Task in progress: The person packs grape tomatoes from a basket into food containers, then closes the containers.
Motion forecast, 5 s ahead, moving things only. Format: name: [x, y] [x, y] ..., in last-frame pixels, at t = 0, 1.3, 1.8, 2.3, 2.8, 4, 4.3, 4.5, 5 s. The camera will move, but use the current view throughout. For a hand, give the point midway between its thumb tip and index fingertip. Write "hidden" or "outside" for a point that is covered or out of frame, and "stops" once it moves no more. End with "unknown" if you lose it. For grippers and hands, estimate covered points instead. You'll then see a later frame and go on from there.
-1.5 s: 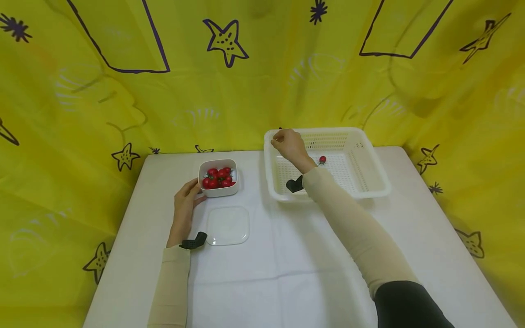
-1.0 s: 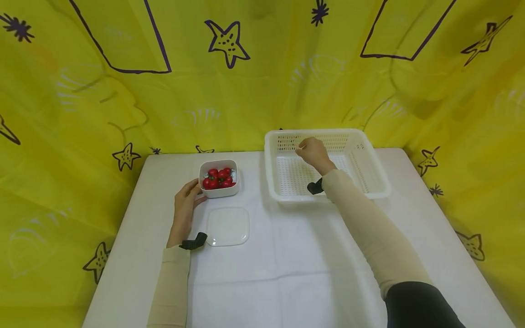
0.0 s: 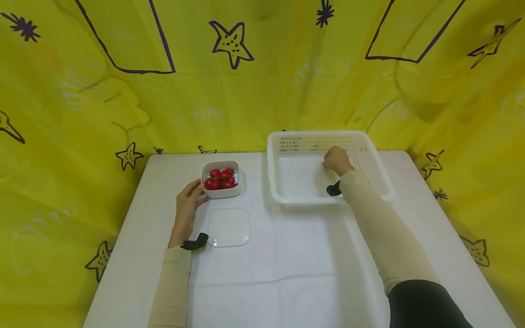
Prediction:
red grape tomato: hidden [317, 156] [307, 151] [288, 148] [269, 150] [225, 176] stops
right hand: [330, 165] [321, 159] [310, 151] [290, 149] [270, 151] [227, 176] [224, 178] stops

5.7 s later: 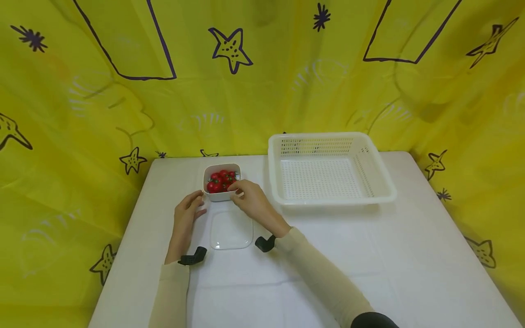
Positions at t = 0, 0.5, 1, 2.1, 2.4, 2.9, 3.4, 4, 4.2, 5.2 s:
translucent square plastic lid: [231, 230] [231, 230] [231, 230] [228, 231] [225, 227] [218, 202] [214, 171] [215, 159] [216, 163] [221, 175]
left hand: [204, 195] [209, 216] [213, 222] [210, 219] [205, 212] [198, 191] [192, 164] [196, 161] [197, 166] [204, 182]
right hand: [233, 194] [247, 210] [255, 217] [254, 220] [251, 213] [245, 189] [238, 158] [240, 155] [240, 158] [245, 179]

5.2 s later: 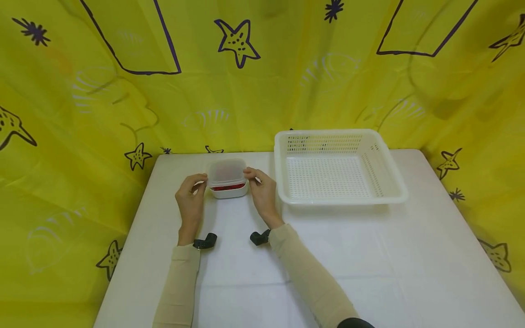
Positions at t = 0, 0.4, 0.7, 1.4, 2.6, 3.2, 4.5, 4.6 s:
left hand: [209, 180] [209, 183] [210, 184] [202, 174] [215, 165] [215, 165] [229, 168] [229, 169]
right hand: [250, 177] [250, 183] [250, 183] [252, 170] [245, 164] [245, 165] [237, 169] [235, 170]

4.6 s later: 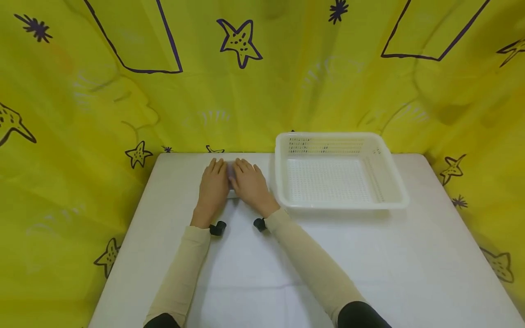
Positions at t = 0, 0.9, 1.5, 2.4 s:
left hand: [229, 170] [221, 171] [212, 169] [212, 167]
right hand: [235, 171] [238, 170] [247, 165] [246, 162]

